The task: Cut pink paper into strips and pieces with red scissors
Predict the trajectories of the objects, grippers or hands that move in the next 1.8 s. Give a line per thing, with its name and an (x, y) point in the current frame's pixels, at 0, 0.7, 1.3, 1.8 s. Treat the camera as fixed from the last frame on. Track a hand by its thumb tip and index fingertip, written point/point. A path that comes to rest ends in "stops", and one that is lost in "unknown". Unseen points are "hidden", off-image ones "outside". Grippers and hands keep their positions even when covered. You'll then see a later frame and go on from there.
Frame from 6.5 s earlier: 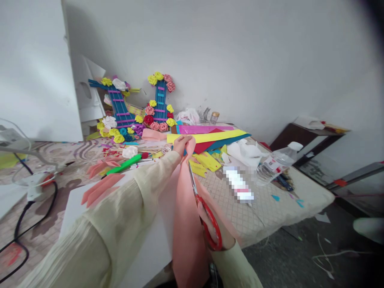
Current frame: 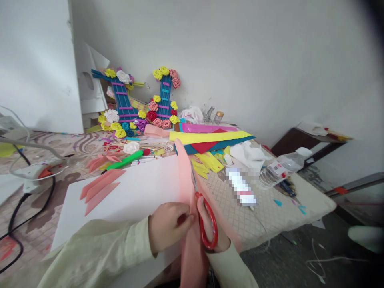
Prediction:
left hand: (191, 216)/(182, 224) (192, 223)/(182, 231) (191, 223)/(181, 230) (181, 184)/(183, 183)
right hand: (196, 202)/(191, 194) (197, 198)/(197, 187) (198, 199)/(195, 190) (199, 198)/(199, 186)

